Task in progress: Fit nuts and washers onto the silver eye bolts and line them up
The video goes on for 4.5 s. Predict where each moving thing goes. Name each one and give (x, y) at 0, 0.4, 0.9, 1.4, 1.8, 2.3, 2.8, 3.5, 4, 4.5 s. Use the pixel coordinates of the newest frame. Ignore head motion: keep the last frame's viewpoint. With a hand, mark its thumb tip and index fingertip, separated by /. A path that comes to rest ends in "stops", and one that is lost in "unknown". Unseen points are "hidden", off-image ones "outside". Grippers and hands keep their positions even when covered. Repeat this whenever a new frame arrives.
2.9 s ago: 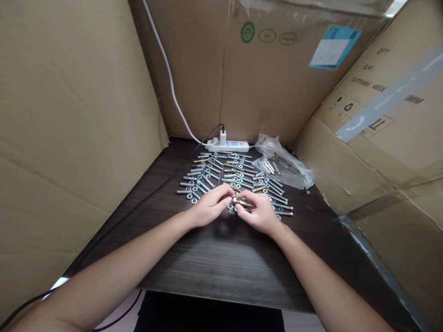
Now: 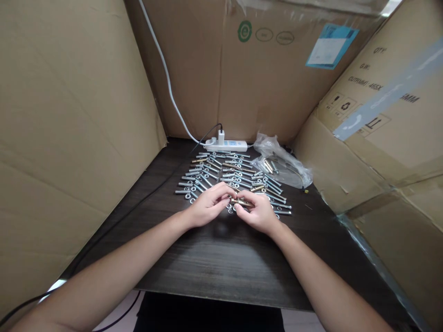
left hand: (231, 200)/(236, 201) (232, 200)/(231, 209) (231, 199)/(233, 201) (231, 199)/(231, 207) (231, 201)/(227, 207) (231, 201)/(235, 201) (230, 203)/(236, 200) (229, 199)/(227, 205) stops
right hand: (235, 207)/(234, 203) (235, 207)/(235, 205) (236, 207)/(233, 204) (235, 207)/(234, 205) (235, 207)/(234, 205) (235, 203)/(231, 194) (231, 204)/(227, 194) stops

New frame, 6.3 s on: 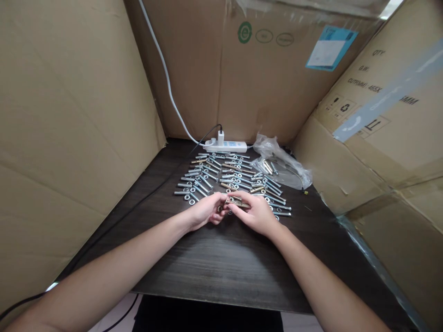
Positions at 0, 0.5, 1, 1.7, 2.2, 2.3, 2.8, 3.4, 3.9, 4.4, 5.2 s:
brass-colored anchor bolt: (238, 202) (252, 197) (239, 201) (242, 192) (245, 190) (243, 191) (237, 195) (190, 216) (191, 203) stops
brass-colored bolt sleeve: hidden hidden (230, 198) (223, 191) (226, 200) (212, 204) (172, 205) (173, 200) (176, 201) (178, 201) hidden
left hand: (229, 199)/(228, 208) (229, 198)/(225, 207) (228, 193)/(226, 205) (226, 191)/(221, 198) (220, 197)/(215, 206) (205, 201)/(201, 210) (166, 204)/(164, 207) (167, 203)/(166, 202) (167, 203)/(168, 201) (169, 208)/(174, 204) (178, 209)/(184, 199)
right hand: (231, 206)/(228, 197) (244, 197)/(243, 197) (234, 203)/(229, 200) (243, 195)/(241, 200) (249, 193)/(245, 195) (247, 195)/(243, 196) (240, 201)/(236, 201) (200, 222)/(197, 222) (198, 210)/(193, 209) (201, 210)/(195, 210) (203, 208)/(199, 209)

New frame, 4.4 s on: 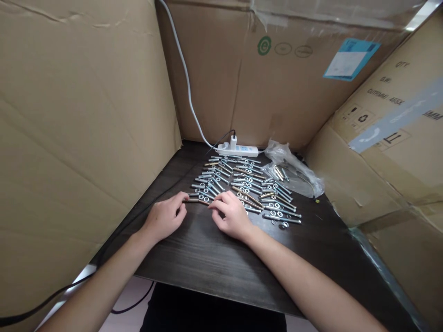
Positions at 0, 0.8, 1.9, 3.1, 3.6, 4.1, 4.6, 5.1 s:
brass-colored anchor bolt with nut: hidden hidden (283, 175) (283, 175) (283, 175) (283, 175) (252, 198) (251, 202)
left hand: (185, 206)/(189, 203) (193, 207)/(199, 199) (182, 151)/(181, 153) (225, 191)/(227, 198) (224, 192)/(226, 198) (222, 190)/(224, 196) (241, 198)/(246, 191) (242, 204)/(247, 196)
right hand: (215, 211)/(209, 209) (217, 208)/(213, 209) (218, 212)/(213, 212) (292, 182)/(289, 184) (288, 180)/(286, 178) (286, 178)/(286, 179) (257, 200)/(256, 197) (252, 207)/(251, 206)

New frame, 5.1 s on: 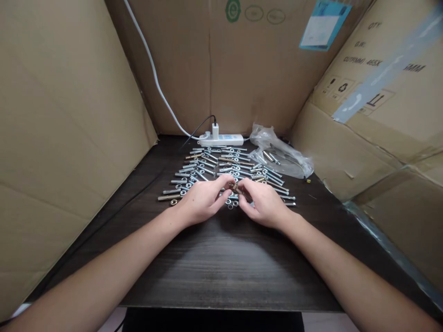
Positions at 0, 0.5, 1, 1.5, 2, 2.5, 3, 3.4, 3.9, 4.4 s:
brass-colored anchor bolt with nut: (237, 188) (235, 193) (235, 192) (234, 191) (289, 161) (282, 154) (283, 156) (284, 158) (287, 163) (287, 163)
silver anchor bolt with nut: (274, 159) (274, 159) (274, 159) (274, 159) (274, 159) (274, 159) (265, 156) (247, 171) (236, 191) (232, 191)
left hand: (229, 194)/(234, 184) (231, 198)/(234, 195) (232, 197)/(228, 202) (232, 193)/(229, 199) (231, 198)/(233, 201) (233, 199)/(234, 202) (232, 199)/(232, 203) (227, 190)/(234, 179) (231, 197)/(237, 189) (230, 197)/(235, 192)
right hand: (241, 196)/(240, 195) (235, 199)/(236, 199) (235, 199)/(238, 201) (234, 198)/(237, 200) (287, 162)/(288, 161) (280, 158)/(280, 157) (266, 160)/(269, 161) (254, 174)/(256, 174) (239, 196)/(238, 193) (237, 196)/(237, 198)

